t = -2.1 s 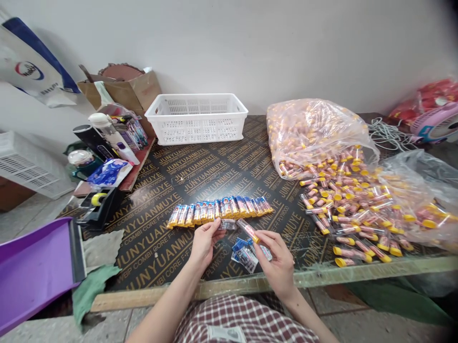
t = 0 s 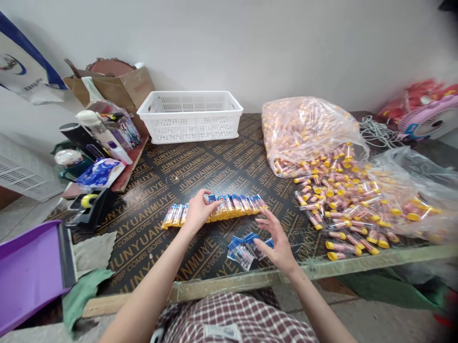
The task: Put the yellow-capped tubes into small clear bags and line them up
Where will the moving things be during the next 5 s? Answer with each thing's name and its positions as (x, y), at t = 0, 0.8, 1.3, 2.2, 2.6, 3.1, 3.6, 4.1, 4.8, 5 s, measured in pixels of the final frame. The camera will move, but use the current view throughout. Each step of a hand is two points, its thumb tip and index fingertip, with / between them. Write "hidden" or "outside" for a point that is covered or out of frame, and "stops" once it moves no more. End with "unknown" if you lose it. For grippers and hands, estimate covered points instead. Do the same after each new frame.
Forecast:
yellow-capped pink tube: hidden (298, 203) (282, 228) (246, 233) (233, 235) (240, 251) (240, 252) (204, 205) hidden hidden
small clear bag with blue top: hidden (241, 253) (239, 252) (222, 227) (228, 231) (238, 247) (239, 247) (204, 202) hidden hidden
left hand: (220, 202)/(213, 196) (236, 251)/(232, 250) (230, 247)/(230, 249) (217, 220)/(218, 226) (222, 222)/(225, 221) (243, 244)/(245, 248) (243, 244)/(246, 250) (213, 199)/(205, 193) (207, 202)/(203, 203) (206, 204)/(202, 205)
right hand: (256, 238)/(264, 211) (296, 204)/(295, 203) (282, 229)/(280, 225) (254, 244)/(250, 234) (247, 250)/(237, 239) (248, 266)/(241, 228) (246, 267)/(243, 228) (263, 202)/(264, 195) unknown

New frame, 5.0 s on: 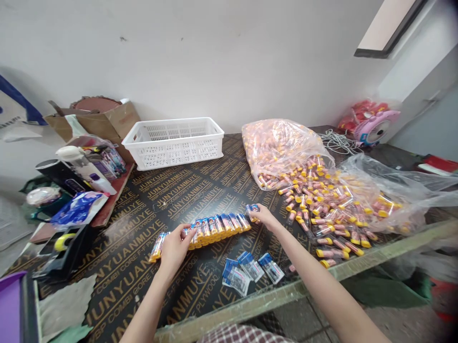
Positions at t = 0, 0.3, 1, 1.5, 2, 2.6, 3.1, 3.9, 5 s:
row of bagged yellow-capped tubes: (205, 230) (202, 231) (201, 233) (202, 233) (201, 233) (204, 231) (183, 210) (170, 192) (170, 191)
left hand: (196, 228)/(192, 229) (196, 231)/(193, 231) (154, 240)/(152, 241) (149, 250)/(153, 241) (170, 258)/(157, 239) (170, 255)/(159, 238) (152, 226)/(143, 213) (143, 198)/(134, 186) unknown
right hand: (247, 212)/(248, 210) (241, 217)/(240, 210) (245, 209)/(244, 202) (250, 215)/(243, 210) (245, 234)/(241, 211) (242, 230)/(237, 213) (217, 209)/(213, 195) (197, 188)/(195, 176) (191, 197)/(192, 197)

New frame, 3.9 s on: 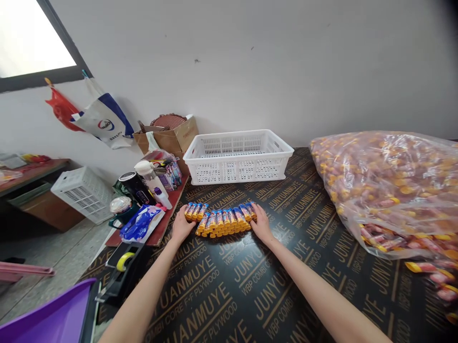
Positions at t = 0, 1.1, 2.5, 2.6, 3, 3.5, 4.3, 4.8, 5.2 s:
right hand: (253, 220)/(251, 204) (247, 234)/(248, 233) (248, 228)/(245, 225) (248, 225)/(245, 223) (247, 221)/(245, 220) (234, 226)/(234, 229) (243, 236)/(245, 238) (417, 269)/(425, 264) (408, 274)/(419, 275)

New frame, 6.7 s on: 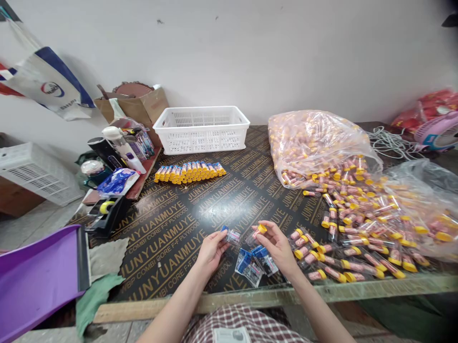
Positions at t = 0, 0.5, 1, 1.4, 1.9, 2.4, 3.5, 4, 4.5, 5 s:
yellow-capped pink tube: (260, 229) (264, 236) (250, 234) (238, 242) (241, 254) (241, 255) (217, 240) stops
small clear bag with blue top: (231, 235) (243, 261) (227, 230) (229, 234) (239, 249) (240, 250) (216, 238) stops
yellow-capped pink tube: (297, 233) (297, 233) (297, 233) (297, 233) (297, 233) (297, 233) (292, 233) (265, 236) (251, 238) (237, 242)
small clear bag with blue top: hidden hidden hidden hidden hidden hidden (249, 266) (247, 266) (230, 230) (232, 237)
left hand: (228, 231)/(226, 233) (240, 267)/(243, 267) (223, 223)/(221, 228) (221, 224)/(221, 231) (242, 245)/(244, 248) (244, 247)/(244, 251) (240, 267)/(237, 267) (241, 269)/(240, 265) (223, 224)/(222, 235) (230, 230)/(231, 230)
right hand: (259, 236)/(260, 225) (264, 237)/(264, 232) (257, 246)/(255, 236) (248, 253)/(242, 241) (247, 264)/(243, 231) (248, 269)/(244, 232) (292, 230)/(293, 232) (267, 238)/(266, 233) (262, 254)/(258, 240) (252, 256)/(243, 245)

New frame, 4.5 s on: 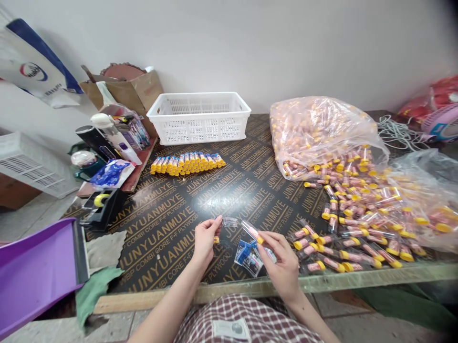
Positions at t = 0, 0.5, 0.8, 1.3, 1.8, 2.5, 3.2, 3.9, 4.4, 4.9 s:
yellow-capped pink tube: (252, 232) (238, 238) (243, 253) (242, 253) (206, 234) stops
small clear bag with blue top: (230, 223) (232, 231) (241, 247) (241, 248) (205, 230) stops
yellow-capped pink tube: (302, 232) (302, 232) (302, 232) (302, 232) (302, 232) (294, 230) (262, 224) (238, 236) (246, 251) (245, 250)
small clear bag with blue top: hidden hidden hidden hidden (248, 257) (247, 257) (229, 223) (232, 229) (244, 246) (244, 245)
left hand: (223, 217)/(221, 227) (229, 223)/(231, 223) (245, 243)/(246, 244) (248, 246)/(248, 246) (214, 223)/(202, 219) (238, 252)/(240, 255) (228, 221)/(226, 223) (227, 221)/(230, 220) (250, 243)/(249, 245) (248, 244)/(247, 246)
right hand: (262, 247)/(258, 234) (253, 249)/(243, 238) (251, 261)/(245, 227) (250, 267)/(246, 229) (274, 234)/(272, 220) (289, 230)/(289, 230) (266, 235)/(264, 225) (251, 249)/(241, 237) (251, 265)/(246, 229) (250, 264)/(247, 228)

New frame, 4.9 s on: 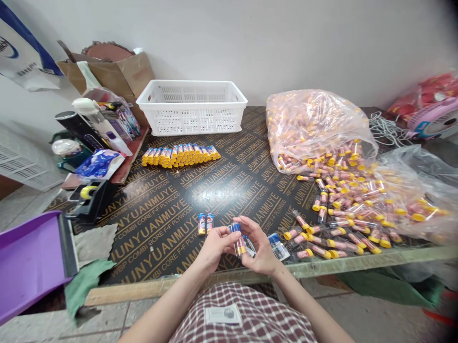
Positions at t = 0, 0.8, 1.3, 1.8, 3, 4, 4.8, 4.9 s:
yellow-capped pink tube: (239, 240) (192, 224) stops
small clear bag with blue top: (238, 235) (192, 221) stops
yellow-capped pink tube: (292, 233) (292, 233) (291, 233) (274, 220) (233, 232) (237, 243) (230, 240) (219, 232)
small clear bag with blue top: hidden (241, 248) (241, 248) (243, 247) (228, 224) (237, 237) (231, 235) (219, 227)
left hand: (242, 234)/(241, 236) (198, 216)/(188, 214) (238, 242)/(236, 239) (237, 240)/(236, 242) (224, 215)/(227, 211) (242, 234)/(241, 238) (235, 230)/(232, 235) (222, 222)/(216, 228)
right hand: (243, 254)/(241, 219) (263, 228)/(260, 212) (296, 237)/(285, 233) (273, 222)/(271, 216) (245, 241)/(235, 229) (243, 256)/(244, 218) (238, 254)/(241, 215) (238, 251)/(245, 211)

